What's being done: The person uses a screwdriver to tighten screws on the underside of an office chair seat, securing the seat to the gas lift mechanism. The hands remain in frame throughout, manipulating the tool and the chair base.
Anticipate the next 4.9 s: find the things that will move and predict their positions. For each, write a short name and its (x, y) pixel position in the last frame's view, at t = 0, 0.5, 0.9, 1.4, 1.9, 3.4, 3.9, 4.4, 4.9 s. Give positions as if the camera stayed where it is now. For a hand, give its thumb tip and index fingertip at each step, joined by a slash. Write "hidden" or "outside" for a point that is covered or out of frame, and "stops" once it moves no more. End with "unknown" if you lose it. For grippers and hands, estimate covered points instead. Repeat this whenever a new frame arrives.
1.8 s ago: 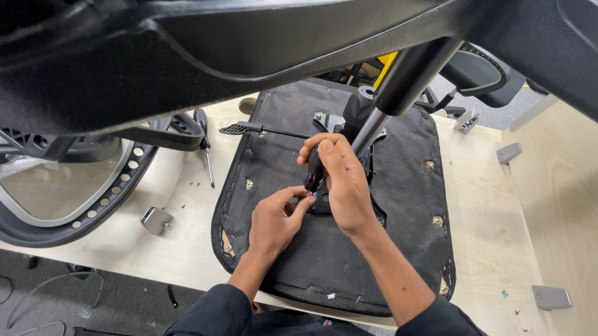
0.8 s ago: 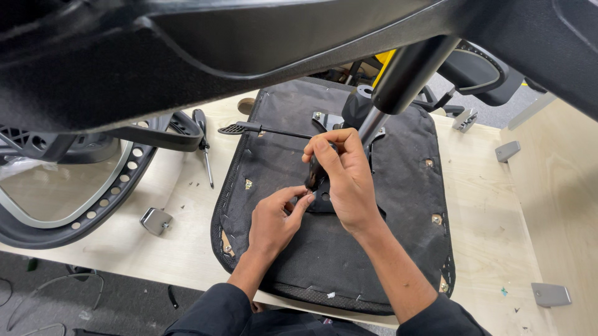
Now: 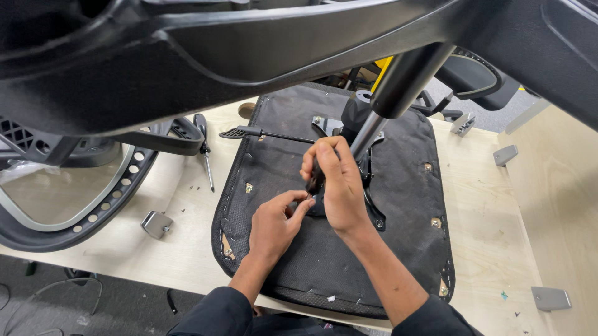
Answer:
right hand: (327, 146)/(313, 156) (313, 152)/(315, 153) (324, 148)/(308, 144) (325, 148)/(309, 146) (330, 143)/(305, 155) (320, 146)/(308, 155) (321, 145)/(311, 147) (325, 145)/(314, 153) (320, 149)/(313, 151)

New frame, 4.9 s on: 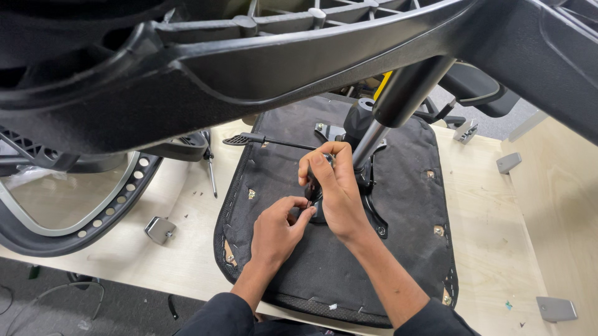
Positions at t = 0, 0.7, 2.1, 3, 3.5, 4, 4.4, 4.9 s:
right hand: (321, 155)/(314, 156) (324, 151)/(314, 158) (332, 147)/(315, 157) (323, 154)/(309, 156) (325, 150)/(316, 157) (317, 155)/(316, 153) (325, 155)/(309, 153) (329, 153)/(312, 155)

